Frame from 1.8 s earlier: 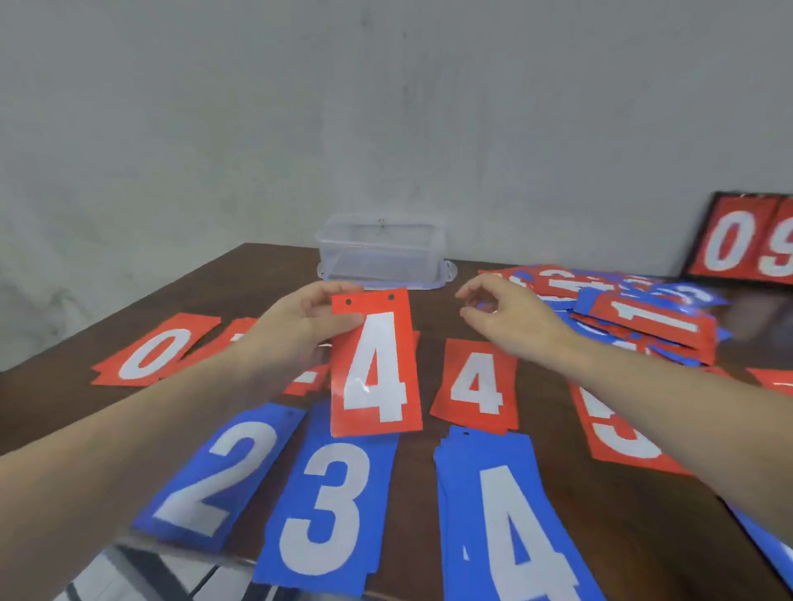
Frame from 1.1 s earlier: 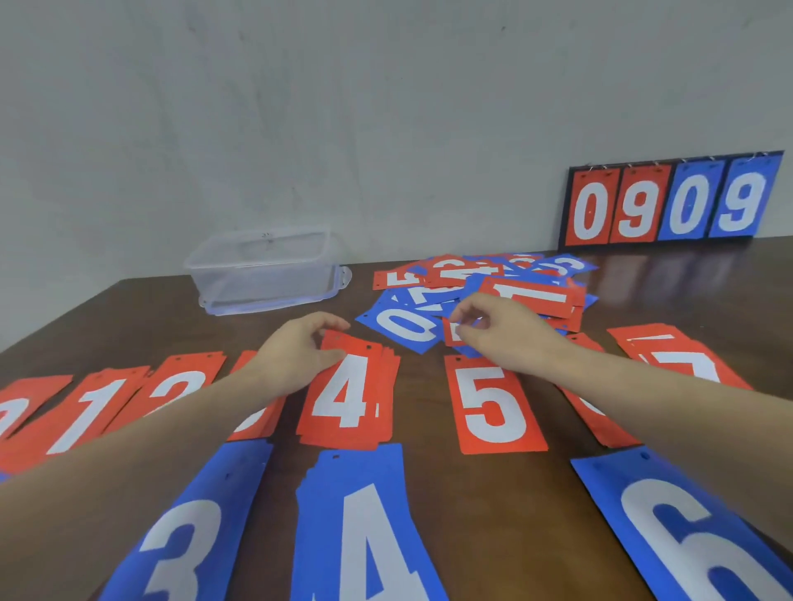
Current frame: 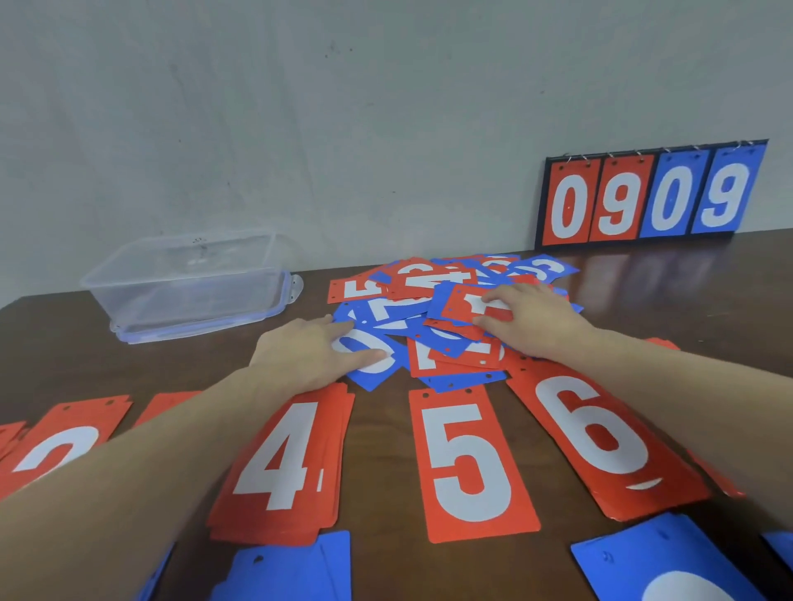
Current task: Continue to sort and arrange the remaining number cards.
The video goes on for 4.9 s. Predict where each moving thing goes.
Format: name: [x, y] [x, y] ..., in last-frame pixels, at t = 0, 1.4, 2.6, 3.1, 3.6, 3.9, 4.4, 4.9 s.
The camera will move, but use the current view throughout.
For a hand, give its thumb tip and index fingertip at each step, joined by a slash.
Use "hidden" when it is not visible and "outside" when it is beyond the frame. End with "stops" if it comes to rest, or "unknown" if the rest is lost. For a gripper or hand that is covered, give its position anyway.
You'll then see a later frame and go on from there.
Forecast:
blue number 0 card: [367, 351] [366, 329] outside outside outside outside stops
red number 1 card: [483, 305] [511, 306] outside outside outside outside outside outside
left hand: [384, 350]/[356, 320] [377, 335]/[366, 262] outside outside outside outside outside outside
right hand: [472, 315]/[482, 301] [480, 262]/[501, 272] [34, 535]/[17, 474] outside outside outside outside outside

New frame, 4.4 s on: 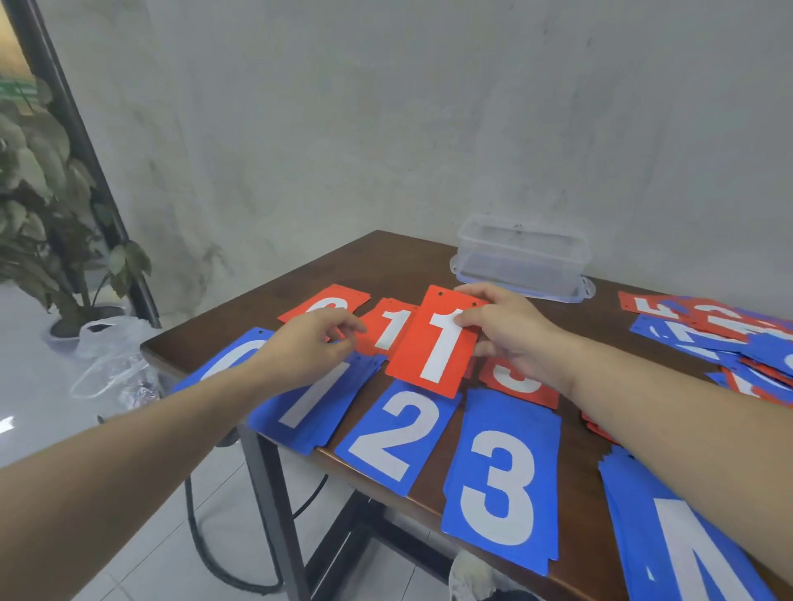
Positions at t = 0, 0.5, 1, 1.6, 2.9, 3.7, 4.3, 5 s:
red number 1 card: [437, 341] [391, 321] [402, 328] stops
red number 4 card: [734, 326] [734, 326] [734, 326] [734, 326] [718, 329] [698, 341] [700, 340] [717, 359]
left hand: [351, 332]/[366, 333] [341, 310]/[356, 308] [428, 309]/[441, 308] [670, 364]/[693, 365] [740, 331]/[685, 312] [725, 340]/[673, 335] [728, 355]/[680, 321] [715, 374]/[734, 324]
right hand: [455, 320]/[451, 295] [409, 300]/[404, 283] [476, 304]/[475, 292] outside outside outside outside outside

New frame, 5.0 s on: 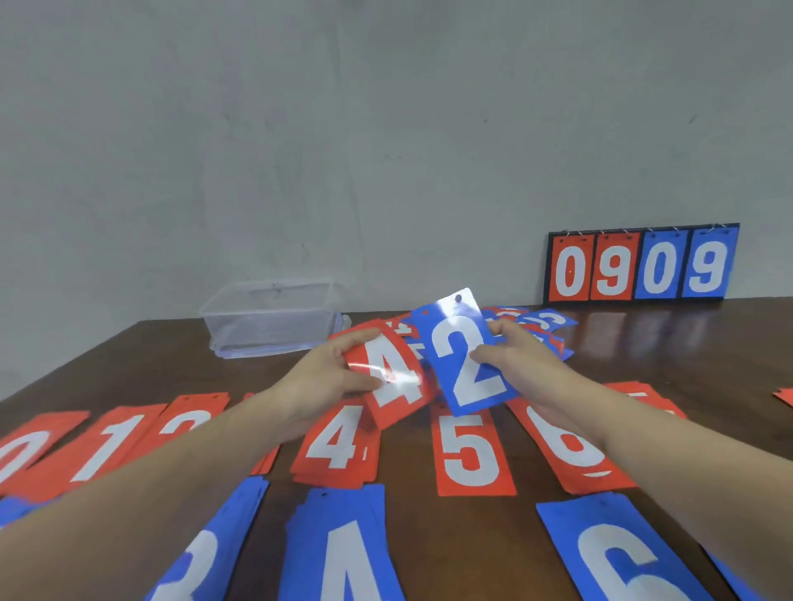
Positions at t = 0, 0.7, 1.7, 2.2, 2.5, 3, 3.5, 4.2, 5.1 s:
red number 4 card: [389, 373] [184, 447] outside outside [113, 538] [339, 443] [346, 423] [344, 432] [344, 432]
blue number 2 card: [462, 352] [301, 437] outside outside stops
left hand: [379, 389]/[386, 342] [180, 437]/[160, 369] outside outside [115, 485]/[129, 440] [324, 413]/[324, 379] [343, 398]/[346, 366] [418, 352]/[417, 340] [425, 359]/[420, 352]
right hand: [469, 350]/[472, 339] [351, 393]/[361, 347] [91, 498]/[91, 486] [152, 480]/[143, 473] [259, 443]/[245, 444] [425, 397]/[418, 396] [461, 380]/[458, 378] [502, 360]/[503, 346] [493, 337]/[502, 305]

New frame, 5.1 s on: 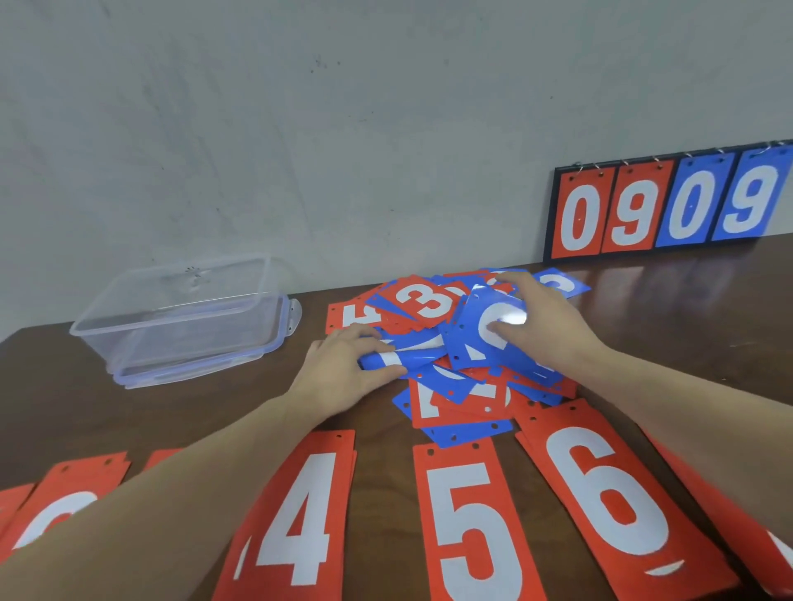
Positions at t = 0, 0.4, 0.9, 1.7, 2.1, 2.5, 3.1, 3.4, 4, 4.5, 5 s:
blue number 7 card: [404, 351] [367, 337] [310, 404] outside outside outside outside [436, 600] outside outside outside
blue number 2 card: [498, 328] [505, 318] [426, 411] [170, 598] outside outside stops
left hand: [403, 366]/[396, 350] [347, 364]/[345, 327] [279, 457]/[212, 337] outside outside outside outside/[83, 551] [371, 574]/[357, 515] outside outside [477, 371]/[476, 344]
right hand: [491, 326]/[500, 278] [505, 290]/[499, 278] [436, 392]/[449, 336] [211, 520]/[213, 490] outside outside [287, 509]/[270, 483] [566, 499]/[551, 474] outside outside [618, 384]/[608, 370]

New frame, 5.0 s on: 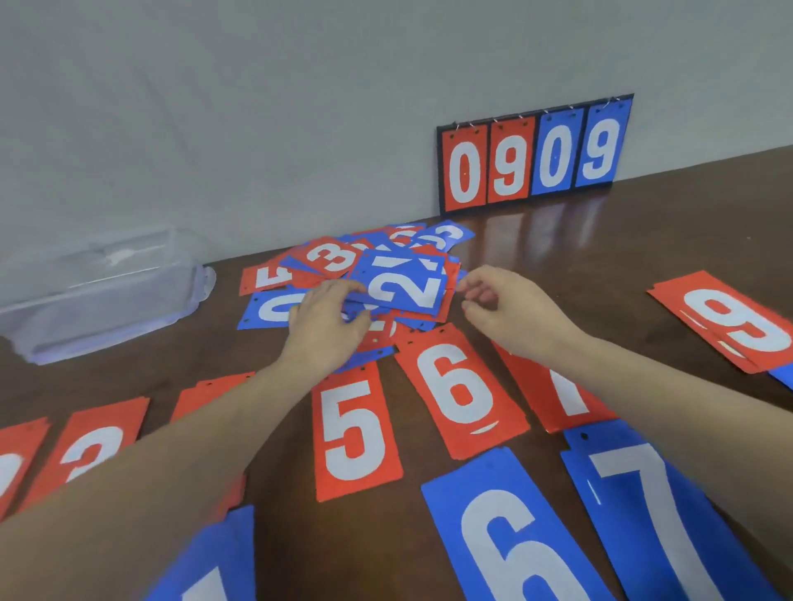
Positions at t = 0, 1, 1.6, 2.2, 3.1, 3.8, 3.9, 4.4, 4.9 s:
blue number 0 card: [278, 309] [296, 301] [244, 293] [58, 447] outside outside outside outside outside
blue number 2 card: [401, 285] [381, 285] [360, 268] [222, 424] outside outside stops
left hand: [364, 309]/[363, 288] [292, 307]/[279, 286] [240, 303]/[228, 276] [70, 446]/[65, 403] outside outside outside outside outside
right hand: [466, 305]/[458, 295] [378, 289]/[374, 259] [363, 249]/[348, 224] [225, 396]/[231, 335] outside outside outside outside outside

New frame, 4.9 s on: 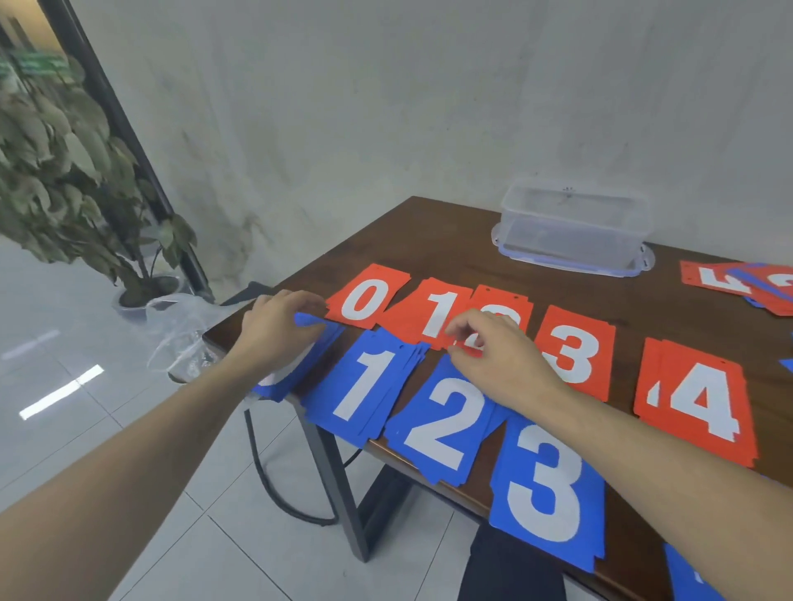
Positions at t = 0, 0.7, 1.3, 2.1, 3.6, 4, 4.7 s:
blue number 0 card: [295, 356] [355, 350] stops
red number 3 card: [778, 281] [778, 281] [778, 281] [788, 300] [783, 312] [718, 314] [546, 331]
blue number 7 card: outside outside outside outside outside outside [709, 373]
left hand: [324, 325]/[329, 309] [659, 334]/[679, 328] outside outside outside [751, 330]/[764, 286] [578, 323]/[576, 286]
right hand: [453, 345]/[445, 335] outside outside outside outside outside [732, 335]/[736, 328]

